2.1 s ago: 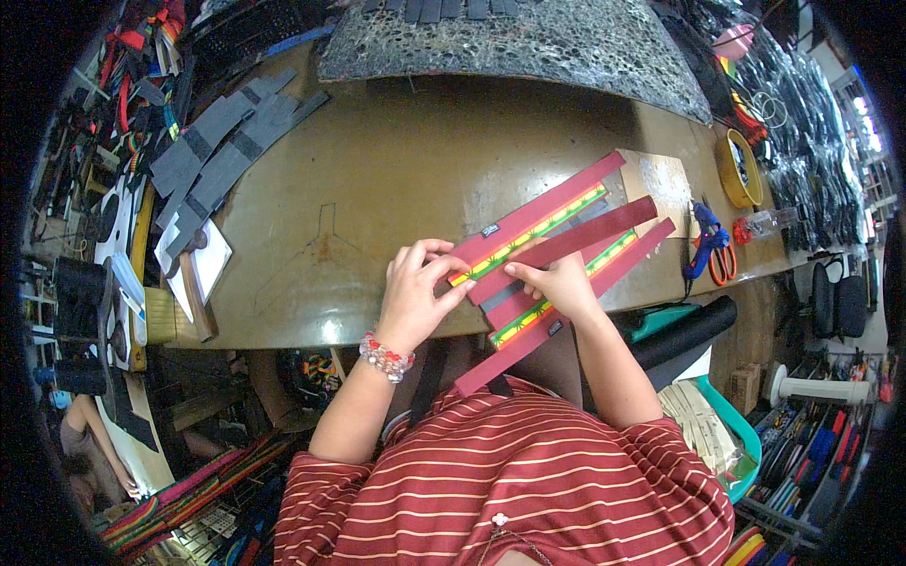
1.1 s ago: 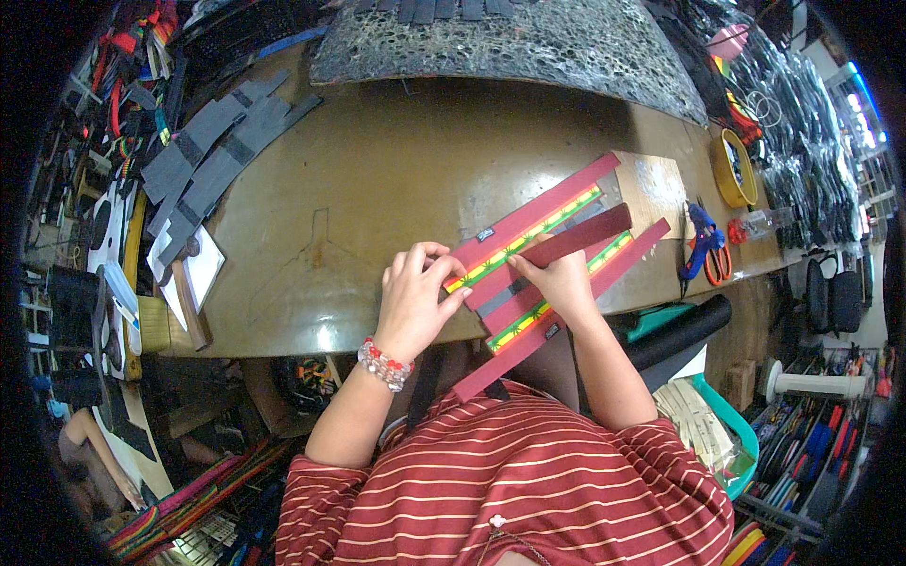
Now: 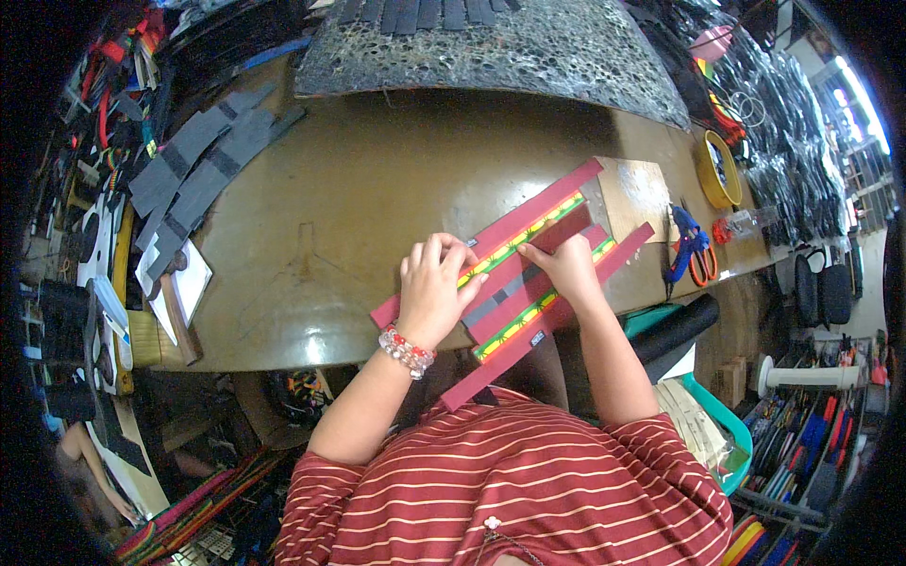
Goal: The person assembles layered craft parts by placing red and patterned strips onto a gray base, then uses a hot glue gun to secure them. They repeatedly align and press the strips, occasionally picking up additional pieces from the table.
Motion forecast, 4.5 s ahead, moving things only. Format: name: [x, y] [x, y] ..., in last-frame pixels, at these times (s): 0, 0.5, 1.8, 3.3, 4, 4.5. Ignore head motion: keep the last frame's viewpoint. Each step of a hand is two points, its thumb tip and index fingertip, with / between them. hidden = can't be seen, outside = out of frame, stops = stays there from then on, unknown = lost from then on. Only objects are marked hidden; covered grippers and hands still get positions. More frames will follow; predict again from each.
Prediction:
red and patterned strap panel: [512, 284] [517, 280] [520, 278] [332, 171] stops
dark red webbing strip: [527, 260] [525, 257] [523, 259] [311, 169] stops
gray stepped base piece: [210, 183] [210, 183] [210, 183] [215, 165] [239, 288] hidden
left hand: [480, 278]/[469, 265] [480, 277]/[468, 264] [480, 278]/[467, 265] [204, 193]/[205, 161] [194, 259]/[187, 191] [360, 254]/[430, 159]
right hand: [525, 250]/[538, 238] [560, 223]/[569, 221] [570, 224]/[578, 222] [607, 216]/[606, 203] [575, 238]/[540, 229] [421, 247]/[427, 187]

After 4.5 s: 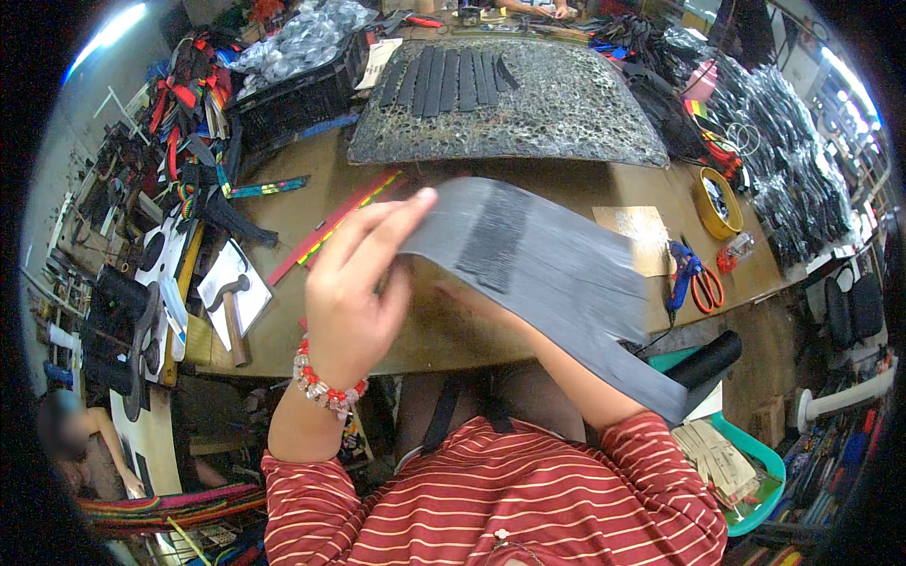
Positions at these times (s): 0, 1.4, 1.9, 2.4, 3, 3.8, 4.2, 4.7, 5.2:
gray stepped base piece: [517, 255] [260, 232] [527, 283] [490, 313] [478, 314] [480, 263] [511, 315] [505, 338] [516, 316]
gray stepped base piece: hidden [545, 252] [598, 174] stops
black webbing strip: hidden hidden hidden hidden [509, 139] [738, 313] [577, 304] [552, 296] [485, 342]
left hand: [391, 253]/[426, 191] [332, 301]/[335, 288] [510, 363]/[515, 305] [415, 93]/[415, 84] [440, 186]/[448, 166] [475, 258]/[487, 263] [484, 347]/[488, 332] [402, 357]/[400, 344] [409, 370]/[405, 347]
right hand: [445, 282]/[449, 236] [603, 273]/[604, 267] [632, 245]/[638, 232] [571, 318]/[571, 304] [553, 317]/[559, 278] [753, 322]/[760, 305] [568, 294]/[563, 286] [527, 301]/[533, 291] [459, 343]/[464, 335]

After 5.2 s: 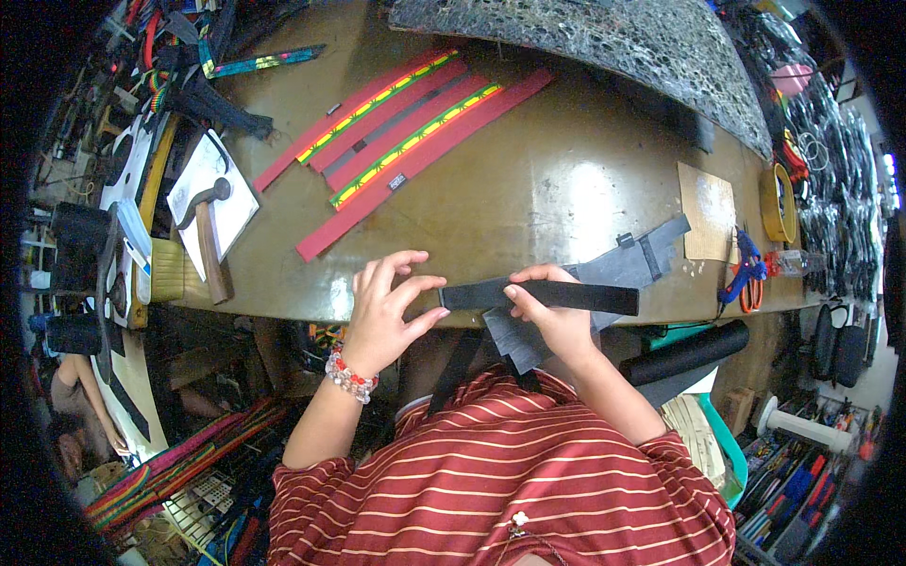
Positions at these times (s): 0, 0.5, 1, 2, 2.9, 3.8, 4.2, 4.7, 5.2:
gray stepped base piece: [592, 283] [592, 283] [592, 283] [592, 283] [592, 283] [592, 283] [592, 283] [592, 283] [565, 300]
left hand: [439, 314]/[437, 285] [439, 315]/[438, 290] [436, 318]/[436, 288] [436, 315]/[436, 291] [441, 304]/[432, 287] [442, 298]/[429, 287] [445, 300]/[441, 284] [456, 312]/[458, 295] [477, 335]/[491, 296]
right hand: [508, 290]/[513, 279] [514, 288]/[521, 279] [509, 288]/[516, 280] [515, 288]/[520, 280] [509, 288]/[515, 279] [508, 287]/[516, 279] [507, 287]/[515, 279] [508, 286]/[515, 280] [564, 294]/[566, 284]

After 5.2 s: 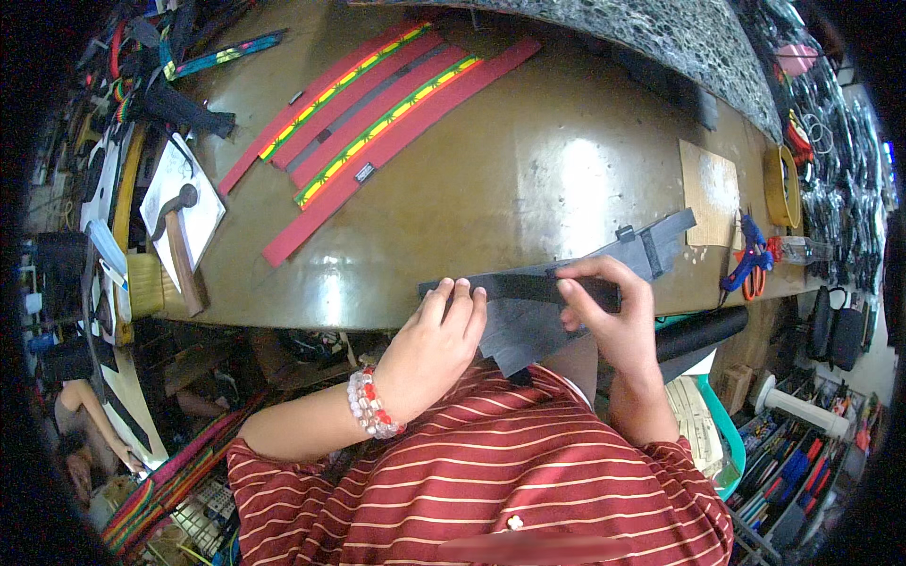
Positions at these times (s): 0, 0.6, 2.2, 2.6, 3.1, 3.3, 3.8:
gray stepped base piece: [555, 300] [573, 282] [603, 247] [606, 236] stops
black webbing strip: [521, 287] [528, 283] [573, 276] [569, 275] stops
left hand: [461, 334]/[476, 291] [463, 328]/[475, 294] [513, 328]/[574, 254] [513, 326]/[572, 249] [520, 322]/[570, 245] [544, 297]/[570, 235] [544, 295]/[571, 234]
right hand: [555, 289]/[557, 278] [571, 280]/[577, 262] [565, 287]/[574, 277] [567, 280]/[578, 277] [561, 280]/[578, 278] [564, 270]/[577, 263] [600, 239]/[608, 244]

